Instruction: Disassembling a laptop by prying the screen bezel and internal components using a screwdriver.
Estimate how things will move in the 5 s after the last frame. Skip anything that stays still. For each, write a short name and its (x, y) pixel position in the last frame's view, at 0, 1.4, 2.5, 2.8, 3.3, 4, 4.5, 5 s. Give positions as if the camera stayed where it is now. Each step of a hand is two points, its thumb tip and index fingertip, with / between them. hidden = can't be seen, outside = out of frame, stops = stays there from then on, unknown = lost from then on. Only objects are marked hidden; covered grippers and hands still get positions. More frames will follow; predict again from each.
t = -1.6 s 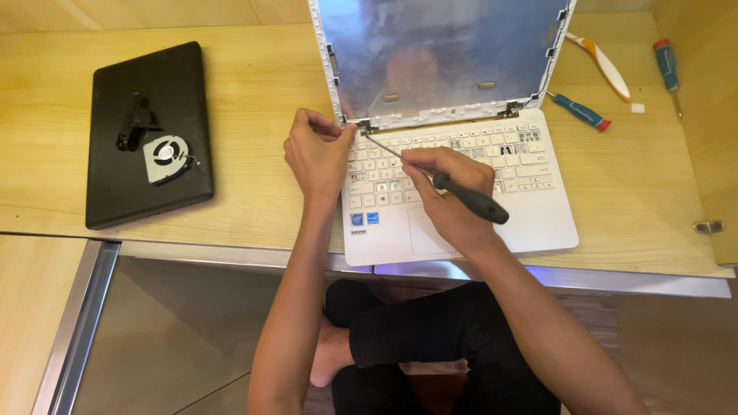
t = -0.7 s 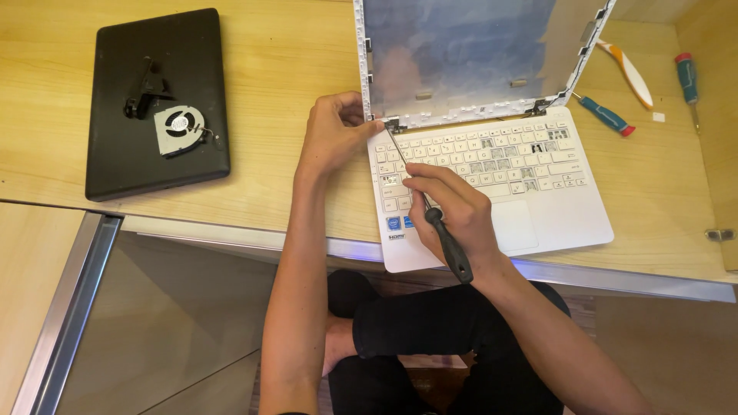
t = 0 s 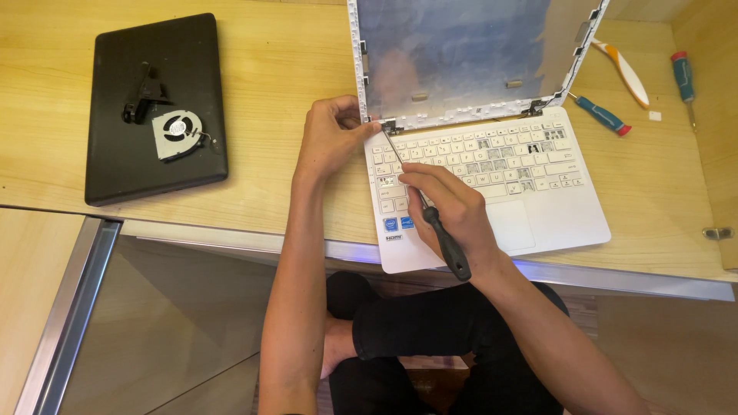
long black-handled screwdriver: (428, 210) (403, 209) (418, 220) (419, 221) (469, 187) (474, 186) (478, 187) (483, 185)
left hand: (381, 132)/(378, 116) (406, 161)/(376, 136) (365, 139)/(366, 125) (366, 140)/(368, 131) (375, 142)/(374, 133) (367, 135)/(371, 127) (365, 136)/(368, 125) (356, 128)/(367, 122)
right hand: (412, 189)/(397, 180) (396, 198)/(394, 194) (403, 202)/(402, 198) (402, 203)/(402, 197) (447, 168)/(446, 166) (452, 167)/(450, 163) (455, 168)/(454, 162) (461, 166)/(460, 160)

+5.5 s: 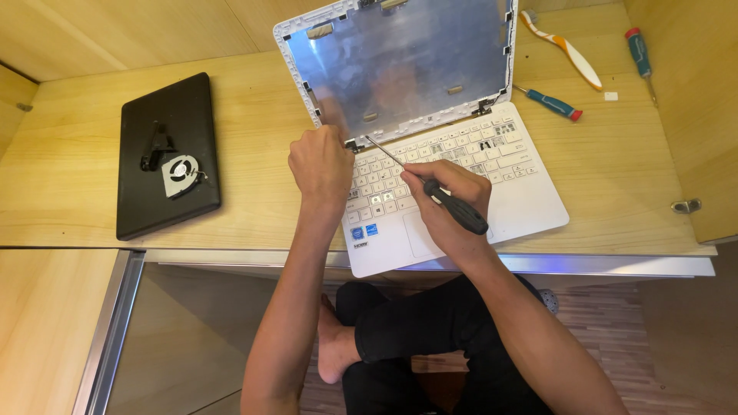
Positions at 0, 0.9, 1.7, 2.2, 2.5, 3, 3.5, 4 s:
white laptop: (424, 134) (424, 134) (424, 134) (415, 134) stops
long black-handled screwdriver: (429, 186) (389, 206) (388, 207) (375, 207) (374, 203) (377, 212) (364, 207) (374, 210)
left hand: (333, 153)/(338, 152) (339, 150)/(341, 141) (342, 152)/(343, 142) (338, 150)/(326, 145) (342, 150)/(317, 129) (351, 163)/(339, 143) (354, 156)/(354, 152) (356, 157)/(353, 153)
right hand: (407, 172)/(403, 167) (379, 203)/(367, 191) (379, 203)/(367, 191) (364, 204)/(364, 194) (361, 198)/(361, 191) (359, 212)/(360, 197) (375, 239)/(379, 232) (385, 227)/(398, 231)

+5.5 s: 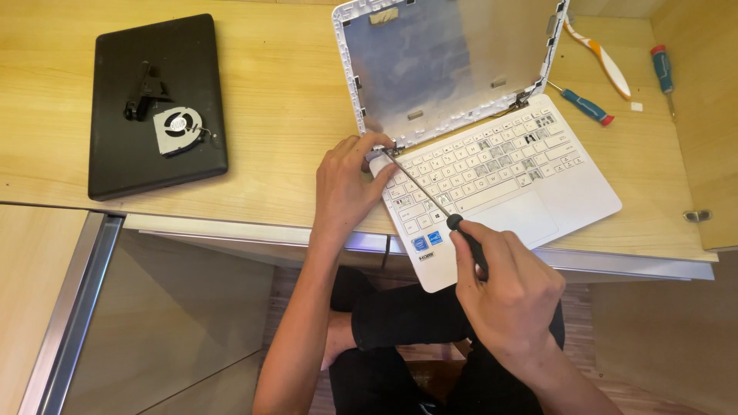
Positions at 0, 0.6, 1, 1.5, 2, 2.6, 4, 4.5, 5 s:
left hand: (395, 166)/(391, 149) (397, 167)/(369, 138) (395, 164)/(358, 120) (391, 166)/(348, 102) (393, 167)/(350, 102) (393, 166)/(351, 102) (396, 167)/(344, 95) (397, 167)/(381, 153) (381, 159)/(379, 144)
right hand: (456, 232)/(465, 227) (454, 226)/(460, 220) (470, 247)/(458, 236) (442, 242)/(466, 238) (449, 235)/(451, 234) (451, 231)/(466, 228) (460, 223)/(483, 219) (463, 232)/(465, 223) (477, 252)/(462, 243)

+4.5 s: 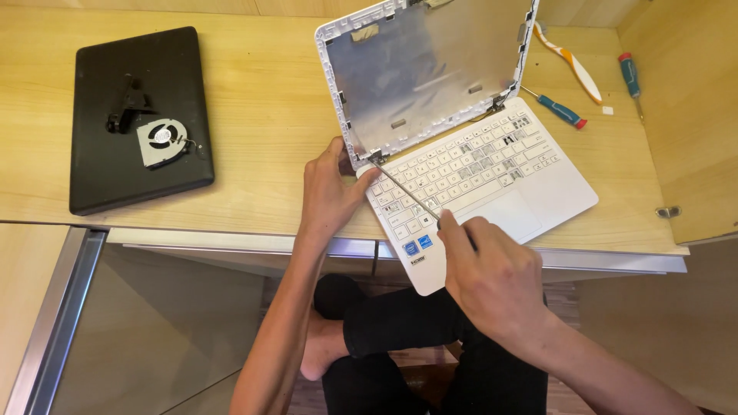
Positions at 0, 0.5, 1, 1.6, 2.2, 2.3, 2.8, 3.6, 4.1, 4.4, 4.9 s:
white laptop: (447, 137) (446, 135) (447, 136) (436, 133) (422, 144) (423, 147) (421, 146) (421, 145) (429, 147) (433, 146) (434, 142)
long black-handled screwdriver: (442, 222) (437, 230) (443, 226) (545, 204) (623, 74) (617, 73) (611, 75) (588, 81) (583, 79) (606, 73) (581, 68)
left hand: (379, 170)/(363, 157) (363, 163)/(361, 149) (361, 165)/(362, 153) (345, 162)/(342, 139) (328, 165)/(327, 140) (331, 170)/(330, 147) (326, 168)/(324, 145) (326, 171)/(327, 140) (338, 172)/(337, 143) (342, 154)/(342, 154) (344, 152)/(343, 153)
right hand: (444, 226)/(445, 217) (459, 245)/(445, 237) (448, 227)/(435, 234) (540, 219)/(530, 216) (608, 84)/(603, 80) (604, 84)/(598, 83) (595, 82)/(591, 87) (576, 83)/(567, 74) (573, 80)/(562, 78) (597, 73)/(585, 68) (559, 79)/(563, 79)

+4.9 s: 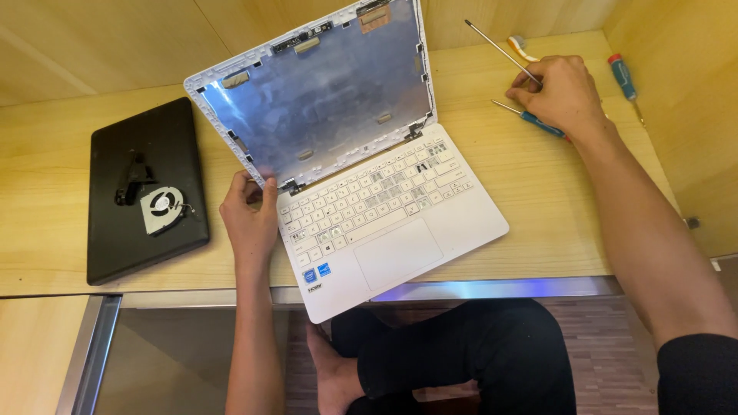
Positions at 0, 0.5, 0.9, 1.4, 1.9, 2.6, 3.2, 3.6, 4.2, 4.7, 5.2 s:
long black-handled screwdriver: (534, 80) (520, 81) (450, 112) (441, 115) (444, 119) (441, 115) (445, 114) (441, 116) (440, 121) (456, 113) (536, 90)
right hand: (512, 92)/(518, 91) (493, 88)/(494, 91) (429, 129)/(429, 124) (424, 124)/(427, 127) (425, 127)/(427, 127) (421, 124)/(418, 123) (423, 123)/(424, 122) (426, 121)/(425, 121) (428, 122)/(429, 121) (437, 109)/(430, 109) (538, 95)/(500, 86)

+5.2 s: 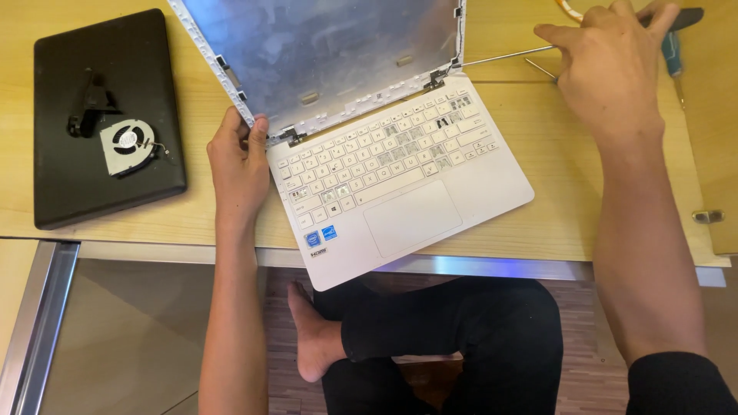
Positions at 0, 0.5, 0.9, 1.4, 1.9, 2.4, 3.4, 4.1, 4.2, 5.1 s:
long black-handled screwdriver: (580, 41) (568, 45) (562, 38) (563, 42) (563, 39) (475, 67) (475, 64) (471, 60) (475, 57) (465, 65)
left hand: (261, 119)/(265, 129) (206, 120)/(183, 97) (434, 70)/(437, 27) (457, 42)/(451, 40) (457, 74)/(453, 45) (443, 70)/(432, 43) (426, 62)/(432, 38) (422, 61)/(427, 44) stops
right hand: (581, 47)/(538, 33) (564, 48)/(525, 41) (557, 35)/(521, 34) (548, 43)/(524, 41) (536, 59)/(527, 43) (453, 84)/(451, 70) (462, 81)/(461, 75) (453, 81)/(452, 74) stops

